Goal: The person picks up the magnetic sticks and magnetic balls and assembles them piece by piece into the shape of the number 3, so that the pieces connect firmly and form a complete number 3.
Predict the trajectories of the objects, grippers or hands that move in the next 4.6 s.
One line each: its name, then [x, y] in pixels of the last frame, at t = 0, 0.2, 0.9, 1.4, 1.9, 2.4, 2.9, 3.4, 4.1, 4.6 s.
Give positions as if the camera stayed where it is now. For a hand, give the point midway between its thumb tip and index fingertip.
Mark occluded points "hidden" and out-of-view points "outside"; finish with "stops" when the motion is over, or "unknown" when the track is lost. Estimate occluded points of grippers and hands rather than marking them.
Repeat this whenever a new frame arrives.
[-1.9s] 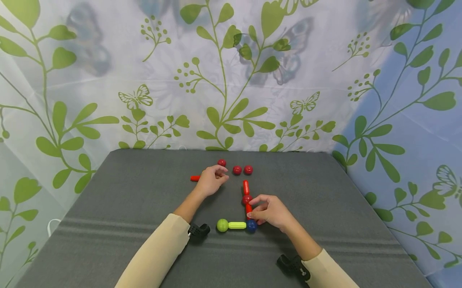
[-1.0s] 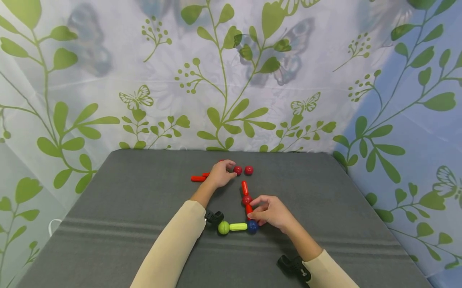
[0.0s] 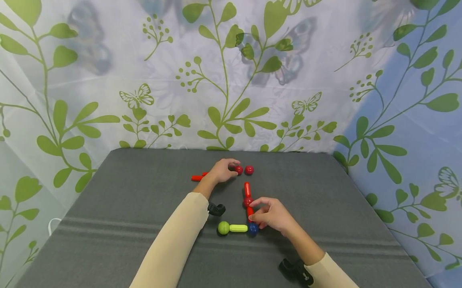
red magnetic ball: [238, 170] [239, 170] [238, 173] [242, 176] [245, 178] [246, 179] [246, 181] stops
left hand: [242, 169] [243, 170] [243, 174] [246, 177] [248, 179] [249, 180] [249, 182] [247, 183] [236, 186] [223, 183]

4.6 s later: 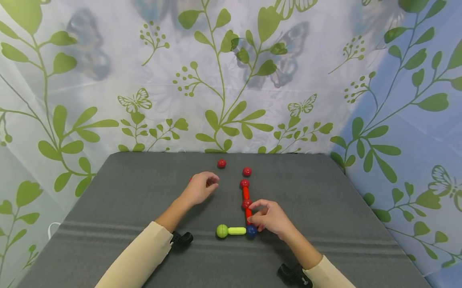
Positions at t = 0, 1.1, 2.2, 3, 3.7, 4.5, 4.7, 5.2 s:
red magnetic stick: [196, 180] [196, 180] [197, 181] [199, 183] [212, 183] [226, 182] [229, 183] [233, 183]
left hand: [221, 184] [200, 182] [200, 182] [201, 185] [215, 185] [229, 186] [232, 186] [237, 185]

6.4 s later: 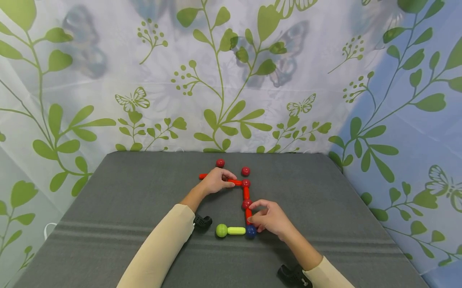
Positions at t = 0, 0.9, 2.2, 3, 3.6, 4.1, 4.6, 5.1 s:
left hand: [239, 184] [238, 183] [238, 181] [236, 182] [235, 182] [235, 182] [234, 182] [228, 169]

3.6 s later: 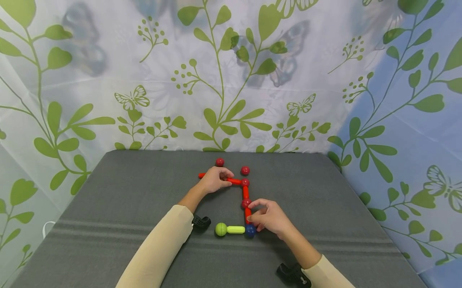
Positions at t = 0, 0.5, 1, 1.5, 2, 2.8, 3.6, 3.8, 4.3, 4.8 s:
red magnetic ball: [219, 162] [219, 162] [219, 162] [220, 162] [220, 162] [220, 164] [223, 172] [222, 175] [222, 179] [222, 181]
left hand: [235, 181] [234, 181] [234, 181] [228, 168] [224, 162] [226, 166] [227, 174] [227, 176] [226, 182] [227, 183]

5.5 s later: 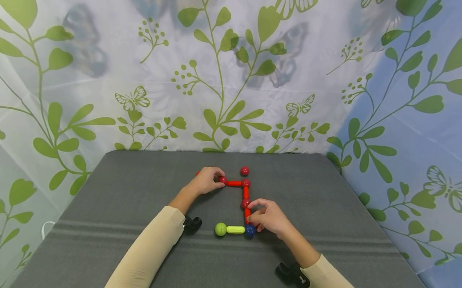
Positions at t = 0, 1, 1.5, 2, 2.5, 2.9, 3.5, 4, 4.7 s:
red magnetic stick: [198, 174] [198, 174] [198, 174] [198, 174] [198, 174] [198, 174] [198, 174] [203, 178] [206, 179]
left hand: [227, 182] [227, 182] [231, 183] [232, 185] [232, 185] [225, 180] [211, 175] [205, 176] [205, 180]

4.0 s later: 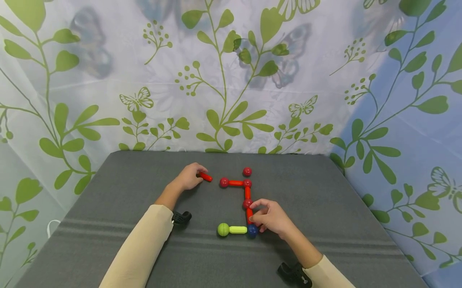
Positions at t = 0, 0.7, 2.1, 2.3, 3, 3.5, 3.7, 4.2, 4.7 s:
red magnetic stick: [206, 177] [207, 178] [220, 196] [225, 198] [235, 202] stops
left hand: [208, 176] [207, 180] [220, 199] [225, 201] [235, 204] stops

